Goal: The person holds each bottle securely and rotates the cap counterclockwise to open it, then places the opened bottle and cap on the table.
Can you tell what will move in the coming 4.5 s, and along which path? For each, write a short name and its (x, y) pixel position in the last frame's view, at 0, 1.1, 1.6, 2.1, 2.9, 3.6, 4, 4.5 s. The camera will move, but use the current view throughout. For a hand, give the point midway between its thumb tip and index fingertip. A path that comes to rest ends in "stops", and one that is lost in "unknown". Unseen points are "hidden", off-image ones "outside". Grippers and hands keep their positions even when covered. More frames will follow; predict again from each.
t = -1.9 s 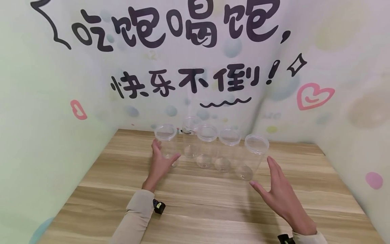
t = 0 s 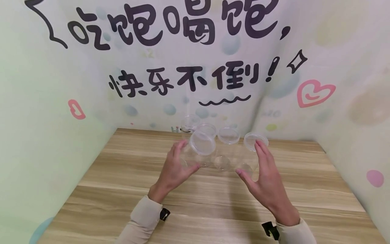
clear plastic bottle: (195, 157) (204, 165) (205, 165) stops
clear round screw cap: (203, 143) (220, 157) (222, 158) (222, 159) (222, 162) stops
left hand: (193, 154) (207, 164) (208, 165) (208, 166) stops
right hand: (246, 156) (219, 155) stops

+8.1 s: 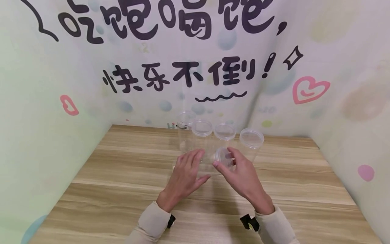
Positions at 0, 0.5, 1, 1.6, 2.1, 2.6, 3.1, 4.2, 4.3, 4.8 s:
clear plastic bottle: (199, 163) (199, 164) (200, 165) (199, 166) (199, 166) (198, 165) (193, 163) (177, 157) (175, 156) (165, 153)
clear round screw cap: (224, 159) (223, 160) (223, 161) (222, 162) (222, 162) (227, 160) (231, 159) (243, 163) (245, 163) (252, 164)
left hand: (206, 165) (206, 165) (206, 167) (206, 168) (206, 168) (205, 167) (199, 164) (178, 155) (176, 154) (164, 149)
right hand: (220, 154) (218, 155) (217, 158) (216, 159) (216, 159) (220, 158) (224, 157) (236, 161) (238, 161) (245, 162)

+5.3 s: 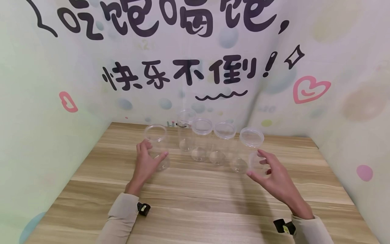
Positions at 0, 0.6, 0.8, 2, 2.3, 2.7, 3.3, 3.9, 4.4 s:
clear round screw cap: (259, 163) (264, 163) (267, 164) (273, 169) (274, 171) (274, 173) (273, 176) (272, 178) (270, 179)
left hand: (159, 148) (154, 147) (153, 146) (169, 164) (174, 151) (176, 140) (181, 127) stops
right hand: (252, 161) (259, 161) (260, 162) (266, 165) (268, 169) (267, 170) (266, 174) (263, 175) (262, 175)

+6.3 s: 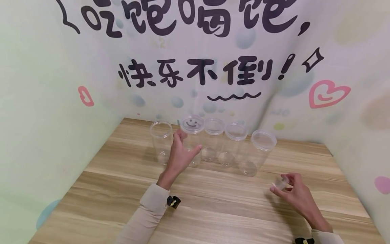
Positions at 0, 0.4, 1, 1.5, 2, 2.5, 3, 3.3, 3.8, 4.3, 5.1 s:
clear round screw cap: (281, 183) (281, 185) (278, 189) stops
clear plastic bottle: (193, 145) (194, 146) (197, 148) (198, 149) (200, 151) (204, 155) (210, 159) (212, 160) (213, 160) (212, 161) (212, 165)
clear round screw cap: (193, 123) (194, 124) (200, 126) (201, 127) (205, 132) (213, 138) (225, 147) (232, 152) (236, 157) (236, 159) (234, 161)
left hand: (192, 137) (193, 138) (195, 138) (196, 139) (201, 144) (206, 148) (213, 154) (218, 159) (220, 160) (220, 162) (219, 165)
right hand: (277, 181) (278, 181) (277, 186) (275, 188) (274, 189) (274, 178) (264, 163) (250, 155) (234, 154) (231, 156) (231, 160)

